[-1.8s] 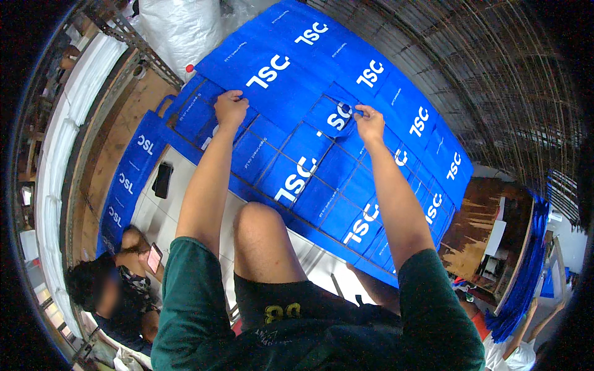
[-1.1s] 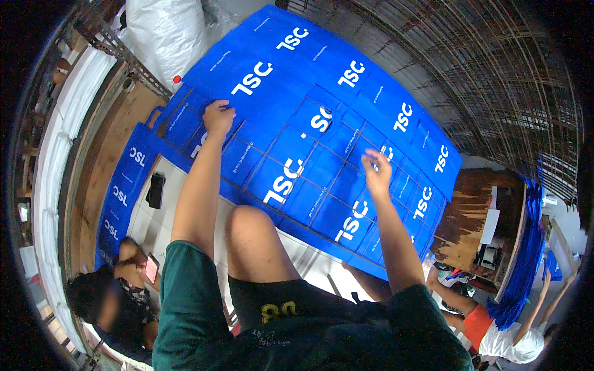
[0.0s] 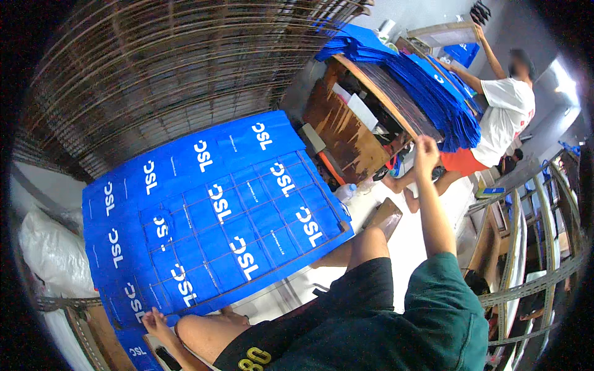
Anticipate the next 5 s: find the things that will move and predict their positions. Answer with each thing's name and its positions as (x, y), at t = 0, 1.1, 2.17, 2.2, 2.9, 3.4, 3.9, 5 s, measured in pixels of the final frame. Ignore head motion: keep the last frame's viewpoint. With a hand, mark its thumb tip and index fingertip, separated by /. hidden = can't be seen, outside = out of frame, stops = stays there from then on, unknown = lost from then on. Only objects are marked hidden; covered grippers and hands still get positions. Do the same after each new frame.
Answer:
blue DSL tote bag: hidden (442, 70) (354, 290) (353, 292) (282, 326) (187, 315) (172, 281) (157, 232)
left hand: (152, 309)/(151, 314) (243, 296)/(230, 290) (216, 267)/(225, 259) (222, 266)/(225, 262) (245, 254)/(208, 229) unknown
right hand: (419, 139)/(419, 139) (467, 83)/(468, 76) (386, 231)/(376, 236) (384, 233)/(373, 239) (385, 235)/(372, 224) (301, 238)/(270, 256) (278, 202)/(271, 195) (232, 192)/(228, 187)

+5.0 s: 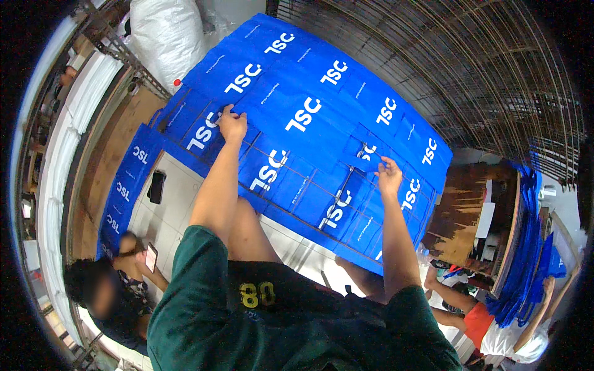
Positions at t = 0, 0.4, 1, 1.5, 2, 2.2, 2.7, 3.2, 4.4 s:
blue DSL tote bag: hidden hidden hidden (540, 282) (536, 273) (535, 269) (537, 273) (505, 306) (368, 159)
left hand: (245, 115)/(230, 106) (246, 114)/(233, 105) (250, 117)/(231, 100) (280, 158)/(278, 140) (289, 233)/(283, 217) (270, 230)/(263, 215) (356, 237)/(359, 224) (484, 233)/(466, 233) (314, 148)/(314, 140)
right hand: (380, 163)/(382, 157) (381, 163)/(383, 158) (390, 180)/(400, 174) (508, 292)/(507, 293) (524, 296)/(529, 294) (522, 290)/(528, 287) (541, 300)/(545, 298) (519, 346)/(525, 340) (389, 200)/(393, 192)

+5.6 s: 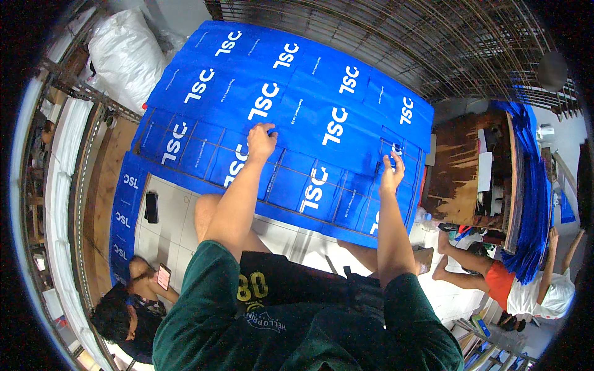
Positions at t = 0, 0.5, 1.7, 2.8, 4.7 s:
blue DSL tote bag: hidden hidden (543, 202) (462, 191) (398, 157)
left hand: (275, 134)/(272, 126) (274, 133)/(269, 125) (341, 222)/(339, 205) (389, 162)/(374, 119) (349, 152)/(343, 140)
right hand: (385, 157)/(392, 153) (386, 166)/(395, 162) (542, 242)/(542, 236) (496, 214)/(496, 204) (413, 194)/(416, 191)

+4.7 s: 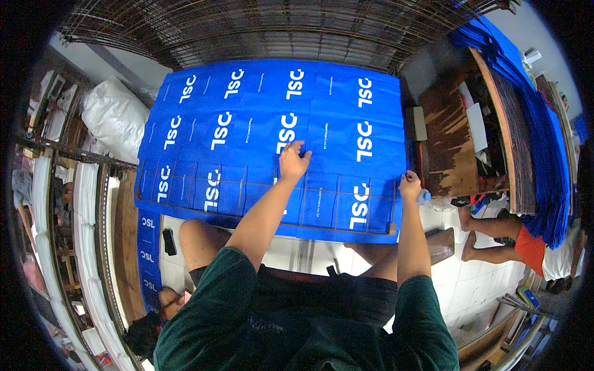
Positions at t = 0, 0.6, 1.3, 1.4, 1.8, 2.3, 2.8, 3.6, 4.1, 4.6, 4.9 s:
blue DSL tote bag: hidden hidden hidden hidden hidden hidden hidden (550, 135) (561, 146) (379, 296) (267, 285)
left hand: (309, 152)/(301, 143) (294, 252)/(290, 226) (318, 279)/(307, 270) (319, 279)/(308, 269) (316, 276)/(306, 266) (306, 275)/(296, 264) (295, 266)/(284, 258) (292, 265)/(282, 258) (378, 276)/(377, 257) (357, 211)/(362, 199) (294, 196)/(294, 183)
right hand: (403, 175)/(406, 171) (405, 178)/(415, 176) (409, 241)/(415, 239) (408, 240)/(414, 238) (407, 238)/(413, 236) (419, 231)/(421, 224) (569, 202)/(562, 185) (556, 177)/(559, 171) unknown

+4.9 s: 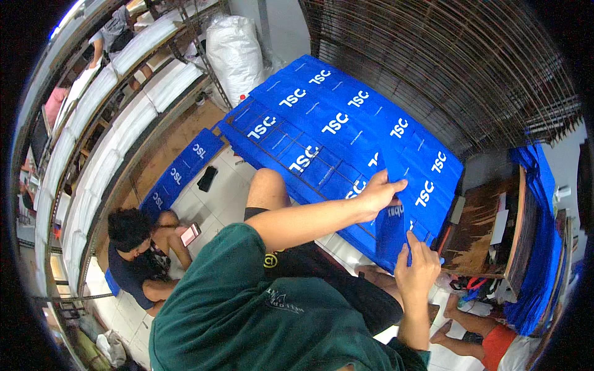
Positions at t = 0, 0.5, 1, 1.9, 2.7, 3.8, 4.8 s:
blue DSL tote bag: (394, 213) (344, 71) (251, 110) (262, 124) stops
left hand: (407, 184)/(406, 179) (324, 63)/(317, 44) (234, 124)/(223, 121) (243, 144)/(227, 136) (242, 144)/(226, 137) (276, 154)/(270, 141) (358, 266)/(362, 253)
right hand: (407, 248)/(411, 234) (351, 189)/(354, 172) (314, 153)/(309, 143) (315, 170)/(312, 158) (315, 172)/(312, 161) (457, 243)/(467, 239) (546, 275)/(548, 272)

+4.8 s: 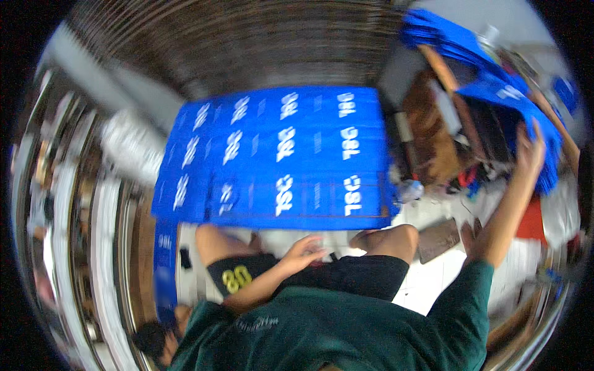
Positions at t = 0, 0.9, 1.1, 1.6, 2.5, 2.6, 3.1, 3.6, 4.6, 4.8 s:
blue DSL tote bag: (506, 95) (221, 176) (212, 172) (226, 191) stops
left hand: (325, 254)/(324, 239) (180, 184)/(188, 171) (183, 198)/(181, 191) (202, 214)/(192, 211) (201, 213)/(192, 210) (200, 213)/(191, 211) (194, 213)/(181, 212) (221, 237)/(216, 229) (278, 254)/(271, 236) (327, 276)/(327, 260)
right hand: (532, 125)/(532, 120) (286, 162)/(291, 147) (287, 170)/(284, 169) (290, 195)/(295, 194) (297, 197)/(303, 193) (297, 198)/(304, 194) (312, 201)/(322, 197) (379, 217)/(382, 213) (396, 215)/(398, 213) (412, 218)/(419, 215)

